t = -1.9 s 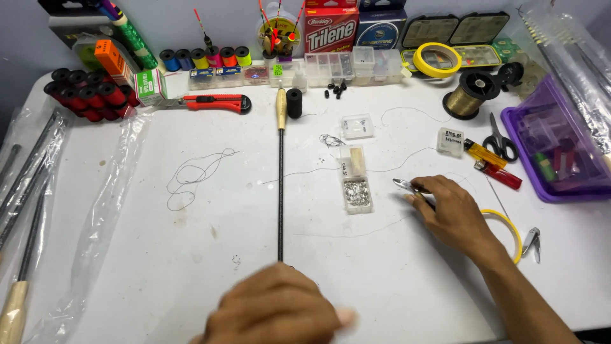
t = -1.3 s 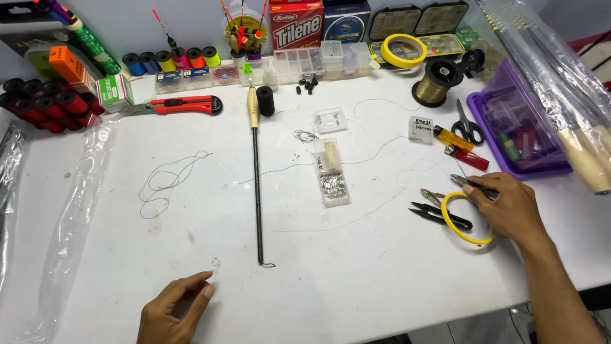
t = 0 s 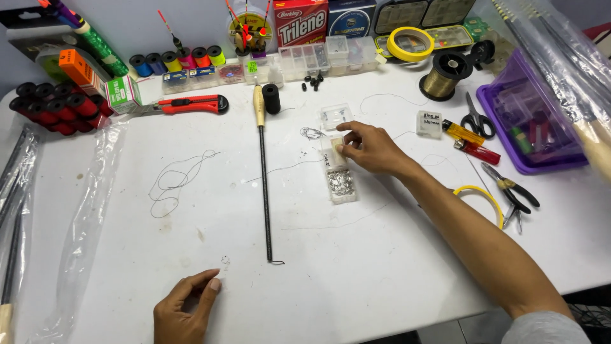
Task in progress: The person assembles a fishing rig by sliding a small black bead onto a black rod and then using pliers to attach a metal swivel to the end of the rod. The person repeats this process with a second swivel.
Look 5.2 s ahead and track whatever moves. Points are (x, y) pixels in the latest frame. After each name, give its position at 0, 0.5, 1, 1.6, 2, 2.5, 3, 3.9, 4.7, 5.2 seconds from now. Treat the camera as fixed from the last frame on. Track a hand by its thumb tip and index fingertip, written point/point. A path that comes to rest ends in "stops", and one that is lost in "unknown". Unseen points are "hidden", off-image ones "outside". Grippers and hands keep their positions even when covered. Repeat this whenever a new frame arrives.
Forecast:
black rod with wooden handle: (264, 172) (264, 172) (264, 172) (264, 172) (264, 172) (264, 172) (266, 168) (260, 176) (145, 163) (109, 262)
small clear swivel box with orange label: (340, 176) (343, 191) (342, 193) (343, 193) (399, 119) stops
silver nail clipper: (514, 218) (514, 218) (514, 218) (514, 218) (514, 218) (514, 218) (514, 218) hidden (563, 225) (483, 226)
left hand: (216, 283)/(218, 273) (217, 283)/(219, 272) (216, 284)/(218, 273) (216, 281)/(217, 273) (215, 281)/(217, 274) (232, 267)/(235, 257) (248, 226)/(275, 221) (259, 217)/(269, 214) (66, 160)/(98, 186) (98, 215)/(97, 190)
right hand: (340, 147)/(338, 130) (355, 206)/(350, 194) (347, 223)/(343, 202) (345, 213)/(337, 172) (392, 135)/(392, 101) (452, 133)/(450, 132) (508, 195)/(510, 191) (513, 217)/(531, 216) (571, 234)/(561, 227) (500, 234)/(477, 216)

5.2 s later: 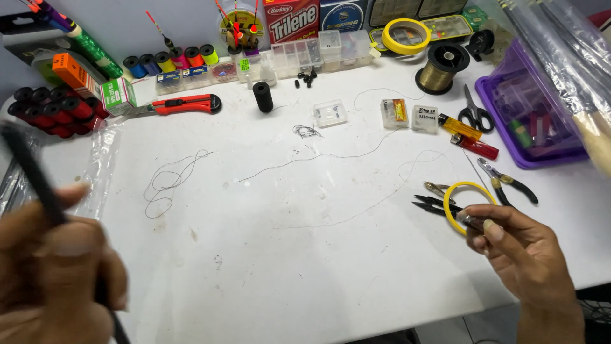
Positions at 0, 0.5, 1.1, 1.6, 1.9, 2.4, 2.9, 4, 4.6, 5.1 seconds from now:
black rod with wooden handle: (86, 263) (256, 305) (296, 306) (300, 313) (309, 317) (318, 309) (320, 301) (301, 327) (247, 281) (242, 242)
silver nail clipper: (473, 223) hidden hidden hidden hidden hidden hidden hidden hidden (348, 172)
left hand: (71, 217)/(75, 192) (262, 281)/(270, 266) (305, 285)/(317, 276) (313, 286)/(315, 247) (321, 292)/(326, 254) (337, 273)/(353, 263) (338, 269)/(344, 232) (331, 257)/(332, 256) (229, 190)/(253, 191) (220, 149)/(242, 151)
right hand: (492, 230)/(470, 212) outside (351, 277)/(329, 272) (341, 240)/(321, 237) (332, 239)/(325, 249) (375, 177)/(371, 191) (395, 150)/(384, 162) (354, 211)/(335, 206) (332, 192)/(355, 183) (342, 188)/(348, 175)

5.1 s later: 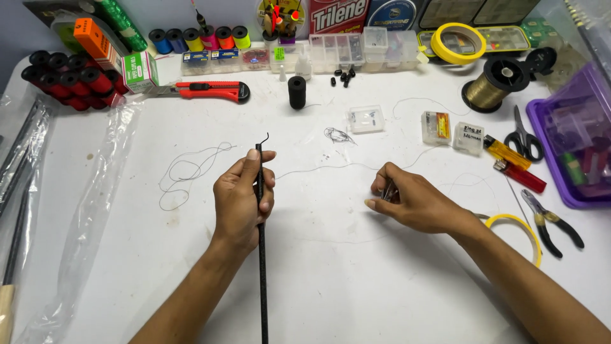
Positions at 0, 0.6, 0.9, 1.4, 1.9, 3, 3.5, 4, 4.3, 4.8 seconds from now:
black rod with wooden handle: (263, 253) (281, 186) (237, 117) (274, 182) (314, 219) (325, 203) (323, 198) (322, 199) (321, 197) (321, 193)
silver nail clipper: (387, 191) (351, 198) (355, 204) (367, 214) (367, 220) hidden (374, 242) (374, 242) (375, 242) hidden
left hand: (252, 151)/(275, 155) (266, 48)/(293, 57) (220, 1)/(212, 6) (286, 215)/(303, 203) (354, 296)/(359, 306) (353, 279)/(374, 280) (360, 280)/(370, 273) (363, 279)/(367, 274) (364, 270)/(369, 272) (365, 265)/(370, 266)
right hand: (374, 205)/(381, 192) (351, 211)/(353, 214) (355, 220)/(359, 223) (365, 230)/(367, 232) (361, 231)/(362, 211) (358, 230)/(338, 217) (360, 220)/(348, 210) (356, 221)/(343, 213) (357, 216)/(345, 210) (355, 210)/(343, 202)

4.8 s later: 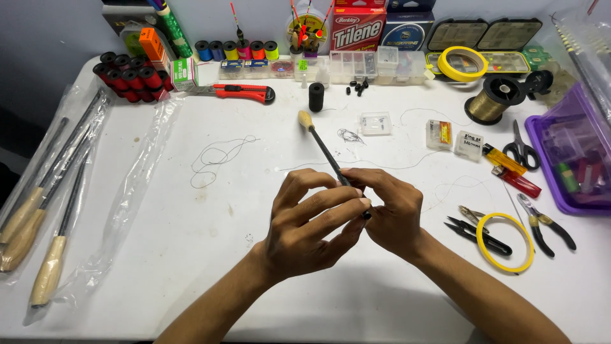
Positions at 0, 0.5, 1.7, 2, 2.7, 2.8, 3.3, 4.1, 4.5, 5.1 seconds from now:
left hand: (361, 207)/(364, 206) (362, 207)/(362, 204) (362, 213)/(359, 207) (357, 212)/(357, 208) (358, 201)/(357, 198) (359, 203)/(358, 196) (356, 208)/(358, 205) (358, 209)/(359, 203) (356, 199)/(356, 195) (355, 197)/(357, 193)
right hand: (358, 183)/(348, 174) (361, 183)/(347, 174) (358, 185)/(346, 176) (355, 186)/(342, 178) (364, 206)/(356, 201) (364, 210)/(359, 202) (364, 215)/(357, 205) (367, 212)/(359, 203) (386, 210)/(387, 199) (375, 225)/(368, 214)

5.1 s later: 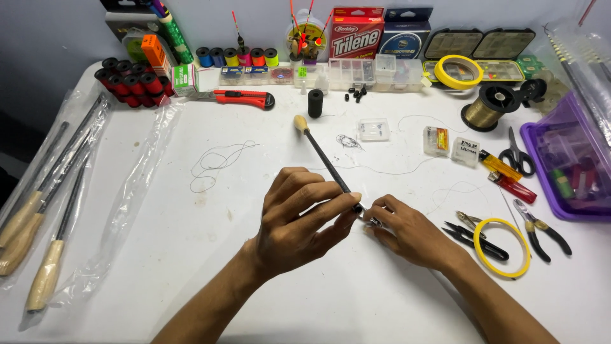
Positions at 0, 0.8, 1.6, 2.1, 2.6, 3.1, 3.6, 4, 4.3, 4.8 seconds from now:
black rod with wooden handle: (325, 160) (329, 167) (328, 157) (322, 145) (291, 236) (290, 262) (287, 255) (292, 251) stops
silver nail clipper: (370, 219) (373, 206) (362, 166) (354, 141) (328, 197) (308, 239) (335, 179) (352, 140) (364, 115) (338, 123)
left hand: (353, 201)/(355, 198) (360, 218)/(362, 215) (356, 197)/(358, 194) (386, 183)/(387, 175) (380, 141)/(377, 153) (312, 184)/(307, 192) (305, 187)/(297, 195) (310, 191)/(310, 196) (310, 189)/(302, 196) (307, 194)/(309, 197)
right hand: (373, 231)/(366, 219) (376, 219)/(376, 215) (353, 184)/(353, 170) (345, 155)/(335, 153) (307, 216)/(306, 232) (296, 263)/(299, 253) (399, 265)/(416, 283) (392, 204)/(377, 231) (372, 146)/(365, 160) (349, 153)/(355, 141)

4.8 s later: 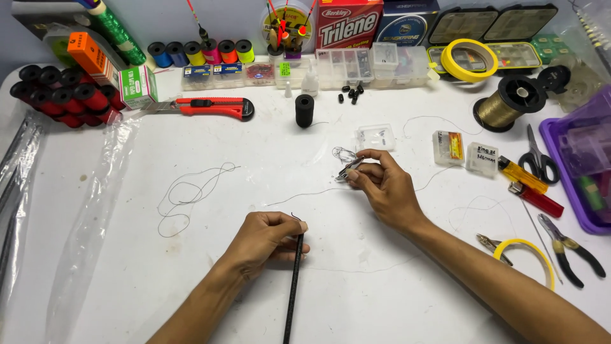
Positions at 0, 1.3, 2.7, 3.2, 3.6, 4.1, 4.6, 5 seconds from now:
silver nail clipper: (348, 171) (347, 171) (341, 170) (341, 173) (342, 173) (352, 164) (398, 125) (395, 128)
right hand: (351, 174)/(356, 156) (346, 177)/(355, 164) (340, 174)/(345, 159) (341, 182)/(345, 166) (343, 179)/(347, 165) (351, 168)/(356, 157) (396, 125)/(407, 120) (394, 130)/(403, 125)

